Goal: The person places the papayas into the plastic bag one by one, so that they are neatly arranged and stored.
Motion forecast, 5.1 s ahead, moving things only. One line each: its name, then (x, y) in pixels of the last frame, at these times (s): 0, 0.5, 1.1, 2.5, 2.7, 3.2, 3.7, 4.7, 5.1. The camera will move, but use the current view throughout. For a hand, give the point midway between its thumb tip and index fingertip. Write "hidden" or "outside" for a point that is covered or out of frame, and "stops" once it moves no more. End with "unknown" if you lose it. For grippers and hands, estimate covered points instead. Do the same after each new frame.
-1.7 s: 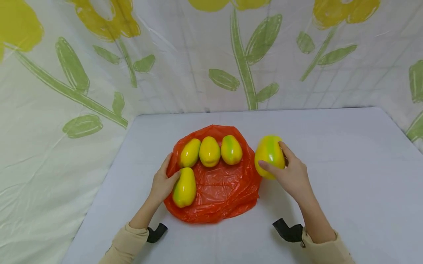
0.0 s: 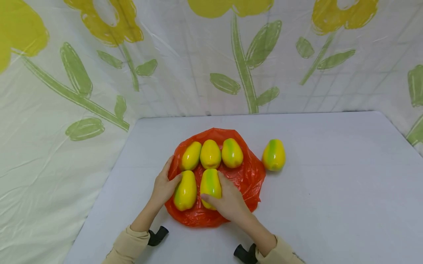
yellow papaya with green stripe: (274, 155) (274, 155) (274, 155) (274, 155) (274, 155) (273, 155) (274, 155) (260, 154) (251, 157)
right hand: (208, 182) (205, 184) (204, 183) (277, 149) (276, 149) (270, 154) (273, 153) (260, 151) (250, 155)

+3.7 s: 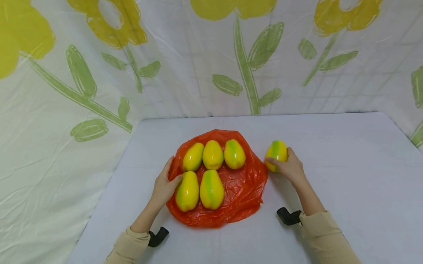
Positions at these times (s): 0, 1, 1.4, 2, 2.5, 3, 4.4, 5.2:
yellow papaya with green stripe: (276, 156) (262, 155) (254, 158) (239, 171) (236, 178) (233, 183) (233, 186) (233, 186)
right hand: (275, 154) (263, 152) (253, 155) (237, 167) (232, 175) (229, 180) (230, 183) (230, 183)

